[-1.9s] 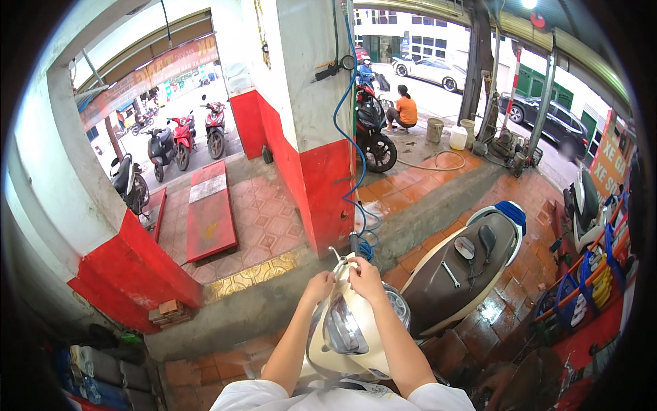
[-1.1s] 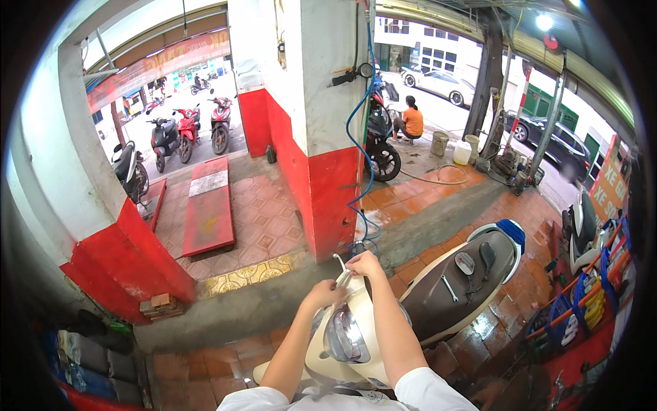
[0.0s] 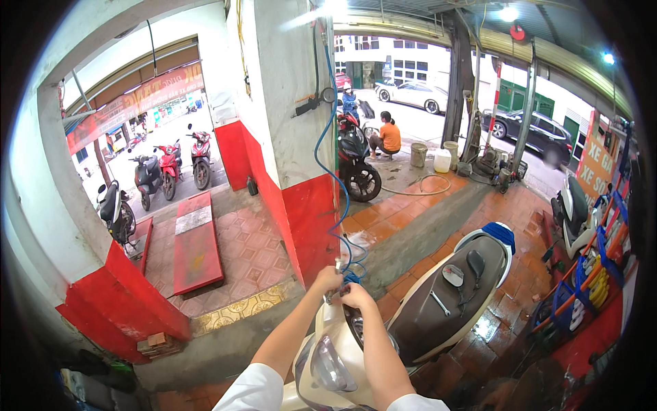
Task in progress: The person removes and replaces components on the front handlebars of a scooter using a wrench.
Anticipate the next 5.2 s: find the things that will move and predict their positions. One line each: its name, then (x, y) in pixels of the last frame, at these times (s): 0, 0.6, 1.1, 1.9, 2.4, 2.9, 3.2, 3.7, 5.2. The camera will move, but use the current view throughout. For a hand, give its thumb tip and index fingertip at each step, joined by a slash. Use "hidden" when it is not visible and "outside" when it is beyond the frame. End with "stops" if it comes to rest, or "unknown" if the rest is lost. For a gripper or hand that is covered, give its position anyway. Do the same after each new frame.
large silver combination wrench: (338, 275) (342, 310) (319, 298) (353, 322) (320, 289) (369, 300) (345, 324) (314, 286) (336, 318)
left hand: (341, 277)/(339, 276) (343, 323)/(351, 317) (320, 299)/(316, 291) (345, 319)/(349, 317) (327, 293)/(323, 284) (360, 307)/(365, 301) (342, 322)/(344, 321) (323, 286)/(316, 280) (330, 331)/(328, 322)
right hand: (334, 303)/(343, 294) (383, 316)/(384, 312) (377, 318)/(376, 316) (376, 319)/(377, 315) (377, 319)/(378, 316) (377, 318)/(377, 315) (376, 319)/(376, 316) (375, 318)/(375, 316) (341, 300)/(340, 300)

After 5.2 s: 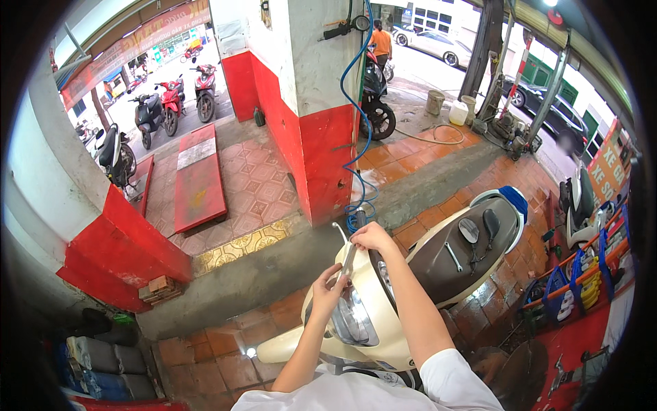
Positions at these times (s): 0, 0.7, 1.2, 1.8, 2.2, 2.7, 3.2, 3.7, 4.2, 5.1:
large silver combination wrench: (348, 261) (340, 256) (343, 223) (389, 234) (385, 257) (361, 264) (330, 247) (355, 223) (391, 241) (358, 263)
left hand: (343, 276)/(340, 265) (330, 264)/(333, 257) (333, 207)/(338, 211) (391, 238)/(393, 234) (380, 264)/(390, 256) (357, 280)/(369, 272) (324, 252)/(316, 243) (352, 211)/(353, 209) (399, 237)/(395, 243) (367, 263)/(354, 248)
right hand: (353, 240)/(352, 240) (352, 239)/(354, 238) (354, 241)/(356, 238) (372, 259)/(373, 254) (391, 275)/(383, 265) (385, 268)/(378, 261) (355, 258)/(358, 238) (363, 247)/(371, 223) (406, 234)/(402, 235) (358, 287)/(372, 273)

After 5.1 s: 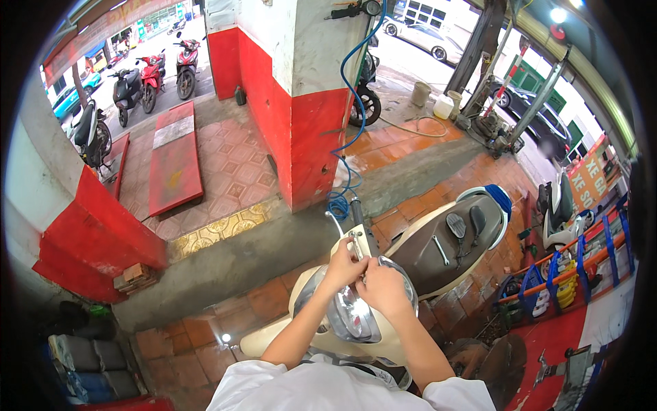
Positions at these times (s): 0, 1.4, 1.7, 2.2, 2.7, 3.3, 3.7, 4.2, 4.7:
large silver combination wrench: (356, 257) (347, 257) (350, 254) (328, 243) (350, 211) (355, 211) (351, 207) (322, 245) (325, 241)
left hand: (365, 257)/(349, 240) (346, 262)/(344, 244) (349, 257)/(345, 241) (312, 243)/(315, 241) (359, 200)/(353, 202) (359, 195)/(360, 198) (349, 181)/(352, 181) (310, 246)/(311, 244) (319, 247)/(318, 243)
right hand: (357, 282)/(371, 268) (355, 240)/(355, 228) (347, 230)/(350, 228) (346, 233)/(350, 232) (349, 236)/(367, 227) (350, 236)/(367, 227) (352, 222)/(353, 222) (349, 230)/(352, 232) (347, 228)/(351, 228)

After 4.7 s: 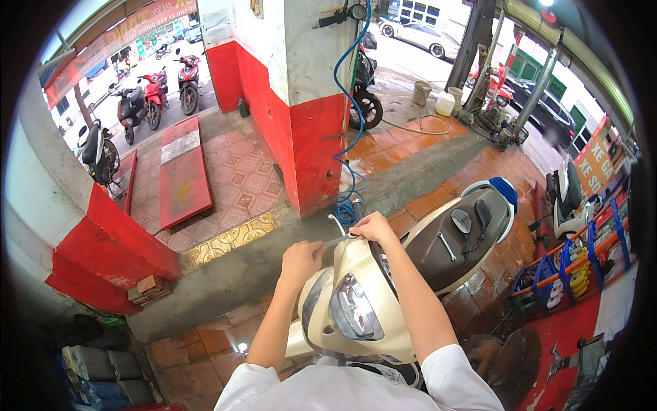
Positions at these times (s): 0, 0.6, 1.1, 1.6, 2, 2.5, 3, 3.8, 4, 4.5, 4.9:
large silver combination wrench: (328, 244) (331, 248) (333, 252) (327, 252) (325, 251) (325, 250) (372, 243) (500, 326) (507, 323) (448, 272) (442, 252)
left hand: (323, 250)/(321, 246) (329, 257)/(326, 255) (340, 260)/(333, 262) (325, 258)/(320, 262) (321, 254)/(319, 257) (325, 252)/(317, 254) (361, 218)/(370, 221) (432, 290)/(427, 287) (430, 292)/(425, 287) (425, 279)/(418, 277) (414, 270)/(409, 271)
right hand: (350, 230)/(355, 231) (348, 231)/(353, 232) (369, 211)/(378, 207) (339, 219)/(344, 223) (341, 220)/(343, 223) (335, 217)/(338, 217) (376, 239)/(360, 243) (486, 338)/(478, 343) (489, 335)/(481, 339) (445, 288)/(442, 283) (438, 270)/(439, 257)

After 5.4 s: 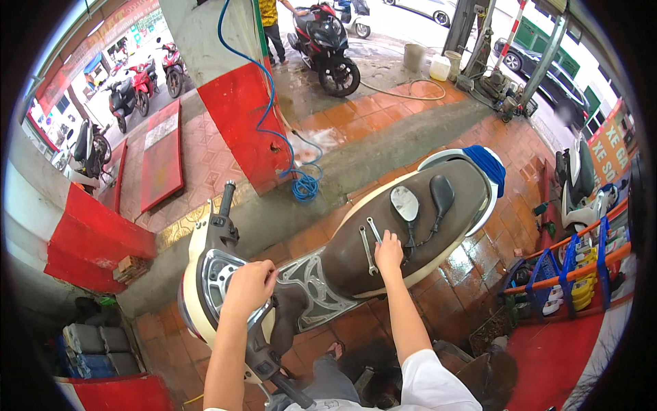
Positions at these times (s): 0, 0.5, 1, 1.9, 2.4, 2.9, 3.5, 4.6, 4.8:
small silver combination wrench: (376, 232) (394, 225) (415, 216) (409, 330) outside (292, 410) (245, 406) (249, 375) (242, 365)
black rear-view mirror: (404, 203) (404, 203) (404, 204) (457, 280) outside outside outside (248, 312) (271, 320)
left hand: (275, 274)/(270, 274) (274, 274)/(270, 274) (275, 274)/(270, 274) (312, 302)/(312, 295) (252, 393)/(263, 385) (259, 365)/(267, 358) (250, 355)/(262, 353) (262, 370)/(266, 354) (257, 369)/(266, 355)
right hand: (380, 245)/(386, 236) (395, 228)/(399, 227) (407, 230)/(415, 229) (390, 311)/(397, 301) outside (264, 392)/(270, 390) (249, 405)/(242, 399) (237, 353)/(258, 370) (249, 346)/(267, 359)

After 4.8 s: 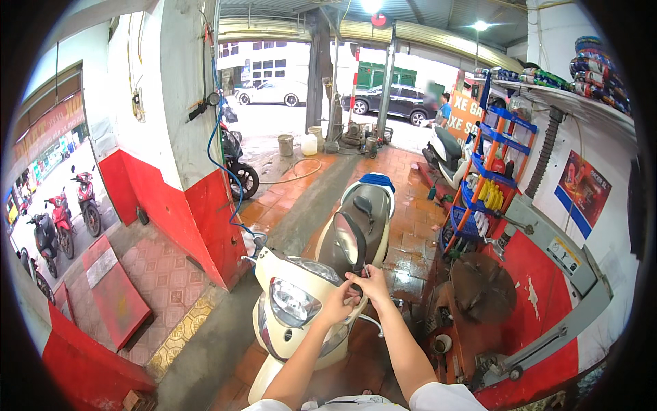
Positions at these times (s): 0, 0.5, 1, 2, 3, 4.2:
small silver combination wrench: (354, 274) (339, 273) (367, 290) (349, 269) (372, 274) (366, 279)
black rear-view mirror: (349, 240) (313, 284) (375, 328) (319, 254) (322, 331) (338, 236)
left hand: (357, 301)/(355, 281) (351, 304)/(347, 289) (358, 302)/(360, 294) (348, 302)/(349, 297) (350, 312)/(345, 304) (353, 258)/(352, 264)
right hand: (347, 274)/(358, 276) (339, 297)/(344, 291) (363, 309)/(364, 301) (340, 284)/(348, 279) (376, 281)/(376, 288) (372, 282)/(373, 290)

